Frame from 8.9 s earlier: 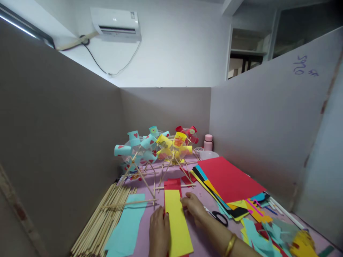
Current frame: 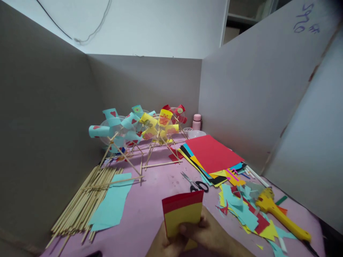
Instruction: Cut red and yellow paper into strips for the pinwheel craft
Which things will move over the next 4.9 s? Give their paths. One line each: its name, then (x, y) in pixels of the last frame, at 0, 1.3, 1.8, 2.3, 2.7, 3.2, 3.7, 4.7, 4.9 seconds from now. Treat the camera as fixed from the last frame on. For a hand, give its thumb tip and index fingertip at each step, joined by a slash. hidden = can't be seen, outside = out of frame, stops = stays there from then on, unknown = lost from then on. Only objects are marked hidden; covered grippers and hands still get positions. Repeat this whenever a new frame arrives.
yellow paper strip: (183, 221) (168, 216) (172, 217) (176, 218) (172, 223) (170, 231) (175, 243) stops
stack of red paper strips: (182, 201) (169, 183) (172, 185) (177, 187) (173, 192) (178, 200) (187, 207) stops
black-handled scissors: (195, 184) (191, 192) (194, 193) (193, 194) (188, 201) (219, 227) (220, 237) stops
left hand: (191, 225)/(188, 204) (174, 226)/(177, 223) unknown
right hand: (179, 227)/(168, 217) (192, 191)/(188, 189) (185, 200)/(190, 191) (184, 203)/(189, 190) (179, 210)/(185, 197) (225, 247)/(213, 233) outside/(216, 247) outside/(212, 248) outside/(211, 250)

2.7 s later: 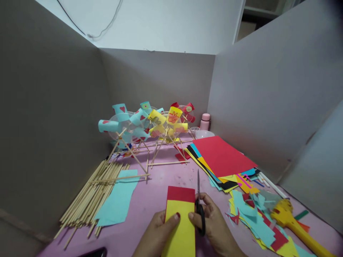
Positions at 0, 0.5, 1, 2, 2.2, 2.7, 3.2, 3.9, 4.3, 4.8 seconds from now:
yellow paper strip: (180, 228) (178, 237) (183, 251) (179, 251) (181, 253) (179, 253) (180, 253) stops
stack of red paper strips: (181, 195) (186, 204) (196, 212) (193, 210) (195, 212) (193, 211) (194, 213) stops
black-handled scissors: (199, 206) (232, 238) (235, 252) (233, 252) (234, 253) (232, 252) (231, 254) stops
left hand: (182, 212)/(190, 214) (183, 224)/(185, 230) (191, 232)/(196, 242) (188, 232)/(192, 243) (190, 233)/(196, 243) (188, 234)/(194, 245) (190, 236)/(199, 245) stops
right hand: (188, 215)/(193, 200) outside/(224, 244) outside outside outside outside outside outside outside outside

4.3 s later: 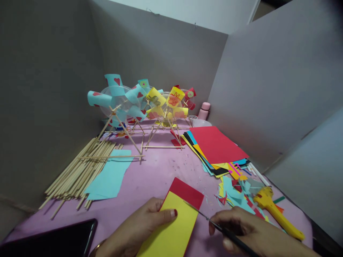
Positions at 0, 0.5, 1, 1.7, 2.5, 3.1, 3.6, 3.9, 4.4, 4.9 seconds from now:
yellow paper strip: (170, 228) (172, 230) (172, 230) (176, 231) (176, 232) (178, 233) (180, 234) (185, 235) stops
stack of red paper strips: (186, 193) (188, 195) (188, 196) (192, 202) (191, 202) (192, 204) (193, 206) (195, 209) (196, 211) (196, 213)
black-handled scissors: (220, 228) (218, 230) (216, 230) (210, 231) (207, 229) (203, 231) (204, 233) (204, 233) (201, 232) (201, 231)
left hand: (180, 213)/(188, 220) (181, 215)/(189, 219) (182, 218)/(190, 221) (182, 223)/(193, 230) (182, 225)/(193, 232) (182, 227)/(194, 233) (183, 231)/(195, 237) (184, 232)/(193, 245) (184, 233)/(193, 246) (186, 235)/(197, 242)
right hand: (223, 253)/(210, 241) (221, 255)/(207, 239) (220, 249)/(207, 236) outside/(201, 241) (217, 256)/(204, 245) (213, 252)/(195, 238) outside/(194, 241) (205, 256)/(196, 247) outside outside/(195, 254)

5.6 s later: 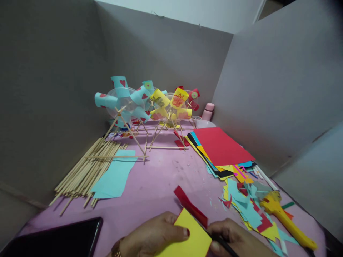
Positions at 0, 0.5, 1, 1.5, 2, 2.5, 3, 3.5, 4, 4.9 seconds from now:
yellow paper strip: (188, 238) (157, 218) (155, 216) (154, 211) (156, 196) (162, 209) (169, 198) (168, 195) (169, 189) (169, 155)
stack of red paper strips: (184, 220) (173, 223) (171, 222) (170, 219) (170, 203) (177, 212) (157, 182) (158, 177) (157, 176) (173, 165)
black-handled scissors: (213, 236) (210, 238) (215, 212) (228, 219) stops
small red paper offcuts: (191, 206) (188, 211) (188, 211) (182, 195) (206, 178) (231, 189) stops
left hand: (191, 238)/(199, 245) (168, 193)/(170, 196) (158, 183)/(160, 183) (160, 184)/(162, 182) (164, 187)/(161, 185) (164, 186)/(167, 188) (169, 191)/(173, 189) (164, 185)/(172, 185) (168, 187)/(164, 179) (164, 152)/(170, 146)
right hand: (208, 253)/(201, 254) (225, 256)/(209, 238) (216, 214)/(213, 215) (185, 199)/(185, 189) (205, 183)/(205, 180) (194, 190)/(191, 190) (174, 203)/(178, 207) (174, 198)/(176, 206) (173, 194)/(174, 202) (217, 162)/(216, 158)

